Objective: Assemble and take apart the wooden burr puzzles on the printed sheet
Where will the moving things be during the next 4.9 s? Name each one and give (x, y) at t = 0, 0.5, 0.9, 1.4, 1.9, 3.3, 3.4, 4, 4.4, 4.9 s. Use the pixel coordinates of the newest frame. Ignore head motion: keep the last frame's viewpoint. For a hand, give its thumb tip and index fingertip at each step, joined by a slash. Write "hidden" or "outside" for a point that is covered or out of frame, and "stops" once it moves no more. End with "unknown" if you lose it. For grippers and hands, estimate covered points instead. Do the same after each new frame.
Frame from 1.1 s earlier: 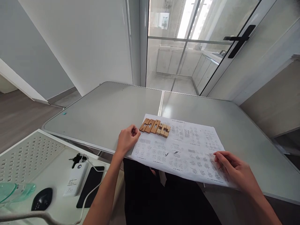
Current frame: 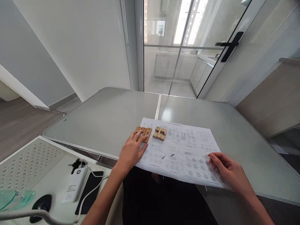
brown wooden slat with side notch: (138, 133) (138, 147) (156, 150) (169, 147) (167, 146) (172, 146) (174, 146) (172, 152) stops
brown wooden slat with cross notch: (143, 134) (144, 149) (161, 152) (174, 153) (172, 157) stops
brown wooden slat with closed slot: (148, 135) (150, 150) (167, 154) (178, 157) (179, 157) (185, 153) (186, 153) (184, 154) stops
left hand: (146, 144)/(148, 136) (150, 164)/(151, 151) (167, 169)/(170, 156) (172, 157)/(177, 145) (166, 150)/(166, 145) (167, 144)/(167, 149) (169, 144)/(169, 150) (167, 145)/(168, 154) stops
right hand: (211, 156)/(209, 158) (210, 155)/(208, 159) (210, 155)/(208, 159) (201, 154)/(199, 156) (170, 162)/(180, 139) (181, 162)/(189, 140) (182, 162)/(191, 140) (180, 168)/(187, 142) stops

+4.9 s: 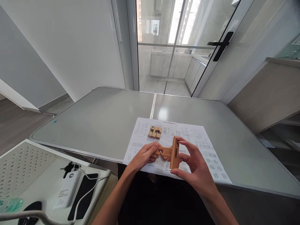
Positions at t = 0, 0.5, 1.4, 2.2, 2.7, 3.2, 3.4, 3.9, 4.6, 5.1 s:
brown wooden slat with side notch: (164, 152) (164, 151) (166, 151) (165, 149) (165, 150) (167, 150) (166, 150) (171, 153) stops
brown wooden slat with closed slot: (175, 154) (174, 154) (177, 154) (175, 151) (173, 152) (174, 152) (173, 152) (168, 153) stops
left hand: (160, 143)/(160, 153) (160, 143)/(160, 152) (162, 144)/(162, 154) (161, 142)/(160, 151) (161, 142)/(160, 152) (162, 144)/(162, 154) (162, 143)/(162, 153) (165, 144)/(163, 156) stops
right hand: (172, 169)/(179, 143) (171, 168)/(177, 145) (174, 169)/(180, 151) (172, 162)/(178, 153) (170, 165)/(176, 154) (173, 165)/(175, 153) (171, 165)/(175, 154) (167, 165)/(170, 152) (170, 166)/(171, 151) (172, 169)/(174, 151)

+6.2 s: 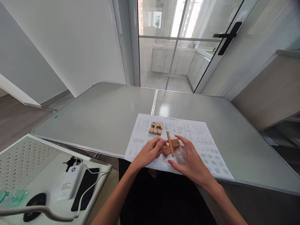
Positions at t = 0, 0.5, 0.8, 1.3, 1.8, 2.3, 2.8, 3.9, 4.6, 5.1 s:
brown wooden slat with side notch: (171, 144) (170, 142) (170, 141) (169, 139) (167, 137) (165, 135) (166, 136) (166, 137) stops
brown wooden slat with cross notch: (168, 151) (171, 148) (171, 147) (181, 148) (183, 147) (179, 144) (176, 142) (178, 144) (178, 146) (179, 146)
brown wooden slat with closed slot: (171, 144) (170, 142) (170, 142) (170, 140) (167, 137) (166, 136) (166, 137) (167, 138) (168, 139) (169, 139)
left hand: (166, 140)/(163, 148) (165, 138)/(162, 147) (165, 138)/(162, 147) (164, 137)/(163, 145) (163, 136)/(162, 144) (164, 139)/(164, 142) (167, 143)/(168, 143) (167, 143)/(170, 141) (168, 144)/(170, 144) (168, 144)/(170, 145)
right hand: (170, 159)/(176, 136) (168, 152)/(176, 137) (164, 150)/(174, 137) (178, 155)/(185, 137) (183, 154)/(188, 139) (189, 142)/(179, 138) (184, 142)/(175, 137) (178, 147)/(181, 136) (179, 150)/(181, 136) (180, 151)/(181, 136)

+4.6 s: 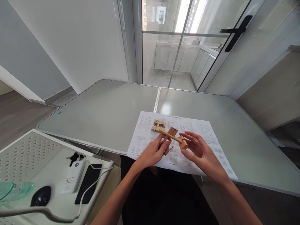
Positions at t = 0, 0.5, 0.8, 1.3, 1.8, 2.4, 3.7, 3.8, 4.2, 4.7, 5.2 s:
brown wooden slat with side notch: (170, 135) (171, 136) (172, 138) (173, 139) (172, 138) (171, 137) (174, 137) (173, 137) (173, 138) (171, 140) (172, 142)
brown wooden slat with cross notch: (183, 143) (184, 144) (182, 145) (179, 145) (176, 143) (174, 142) (180, 140) (180, 140) (179, 139) (175, 140) (175, 141)
left hand: (171, 141)/(173, 142) (171, 141)/(173, 142) (173, 144)/(174, 145) (172, 143)/(171, 149) (171, 142)/(171, 145) (168, 140)/(168, 147) (173, 146)/(170, 153) (172, 146)/(170, 153) (171, 144)/(168, 154) (165, 142)/(159, 152) (165, 142)/(159, 153)
right hand: (182, 148)/(184, 133) (183, 149)/(184, 134) (182, 150)/(183, 134) (178, 149)/(180, 134) (175, 146)/(178, 133) (173, 147)/(177, 132) (179, 146)/(183, 132) (179, 145)/(183, 132) (180, 141)/(181, 130) (180, 143)/(178, 130) (180, 145)/(177, 133)

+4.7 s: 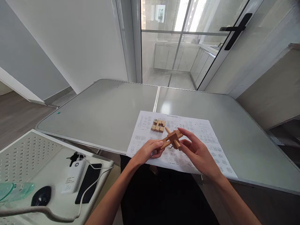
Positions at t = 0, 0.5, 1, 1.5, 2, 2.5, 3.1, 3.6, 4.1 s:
brown wooden slat with closed slot: (172, 138) (174, 140) (175, 144) (174, 144) (174, 144) (174, 142) stops
right hand: (179, 143)/(177, 129) (179, 144)/(176, 133) (181, 143)/(178, 137) (180, 145)/(176, 137) (180, 146)/(175, 140) (180, 145)/(175, 139) (172, 146)/(173, 134) (173, 146)/(175, 135) (174, 145)/(172, 135)

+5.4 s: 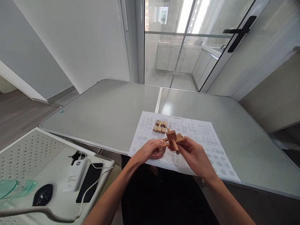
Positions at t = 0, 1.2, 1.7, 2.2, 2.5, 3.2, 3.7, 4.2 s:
brown wooden slat with side notch: (171, 142) (183, 158) (189, 142) (224, 127) (224, 127) (220, 125) stops
brown wooden slat with cross notch: (172, 137) (181, 155) (186, 143) (225, 127) (224, 126) (220, 124) stops
brown wooden slat with closed slot: (173, 142) (183, 160) (189, 142) (226, 128) (225, 127) (220, 125) stops
left hand: (165, 140)/(159, 151) (174, 155)/(164, 169) (163, 135)/(164, 147) (147, 130)/(145, 137) (147, 131)/(145, 138) (147, 130)/(145, 136) stops
right hand: (174, 144)/(172, 144) (182, 159)/(175, 167) (195, 148)/(189, 159) (226, 131)/(221, 135) (224, 130)/(221, 134) (213, 141)/(210, 147) (204, 143)/(199, 148) (203, 142)/(199, 148)

